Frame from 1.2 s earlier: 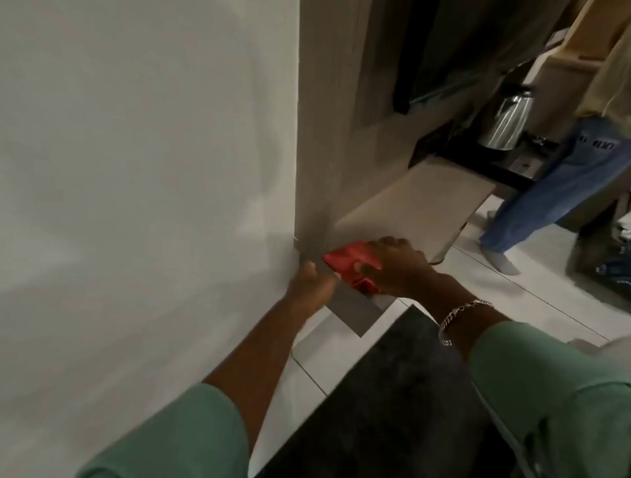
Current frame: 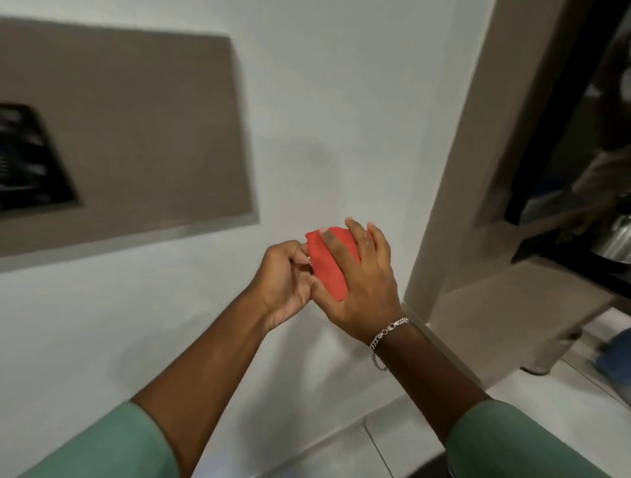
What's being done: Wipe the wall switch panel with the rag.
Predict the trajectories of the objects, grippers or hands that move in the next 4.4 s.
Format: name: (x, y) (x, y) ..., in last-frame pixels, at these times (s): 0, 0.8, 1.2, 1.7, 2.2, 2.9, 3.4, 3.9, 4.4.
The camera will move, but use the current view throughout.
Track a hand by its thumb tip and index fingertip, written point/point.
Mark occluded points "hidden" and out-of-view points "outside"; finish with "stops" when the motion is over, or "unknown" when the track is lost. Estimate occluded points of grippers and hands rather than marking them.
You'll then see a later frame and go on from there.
red rag: (333, 260) outside outside outside outside (10, 160) (50, 157) (62, 192) (25, 227)
left hand: (311, 264)/(337, 259) outside outside outside outside outside outside outside outside
right hand: (310, 278)/(323, 230) outside outside outside outside outside/(8, 111) (25, 146)/(64, 109) (38, 184)/(92, 158) (0, 228)/(38, 185)

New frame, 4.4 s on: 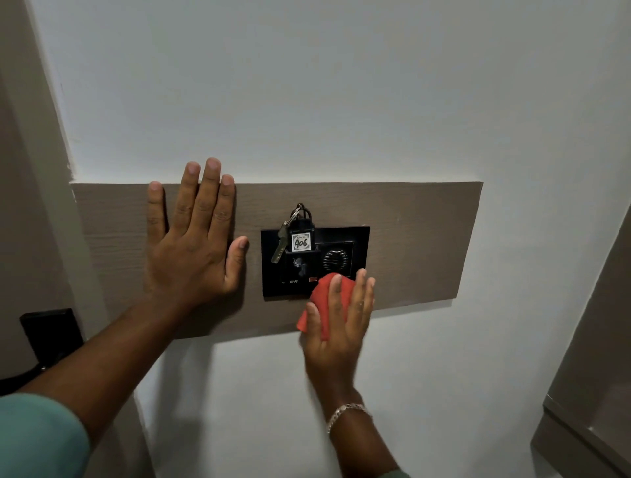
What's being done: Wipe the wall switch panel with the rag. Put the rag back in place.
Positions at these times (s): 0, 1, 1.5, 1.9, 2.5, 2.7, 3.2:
red rag: (328, 302) (296, 275) (336, 266) (342, 266) (362, 309) (440, 341) (607, 416)
left hand: (240, 231)/(220, 170) (242, 232)/(220, 172) (242, 233)/(221, 173) (247, 252)/(223, 188) (377, 305)/(381, 306) (446, 326)/(440, 322) (608, 417)/(599, 417)
right hand: (312, 302)/(339, 272) (273, 278)/(290, 240) (325, 262)/(332, 229) (329, 267)/(333, 236) (367, 323)/(372, 263) (456, 341)/(471, 302) (615, 410)/(623, 402)

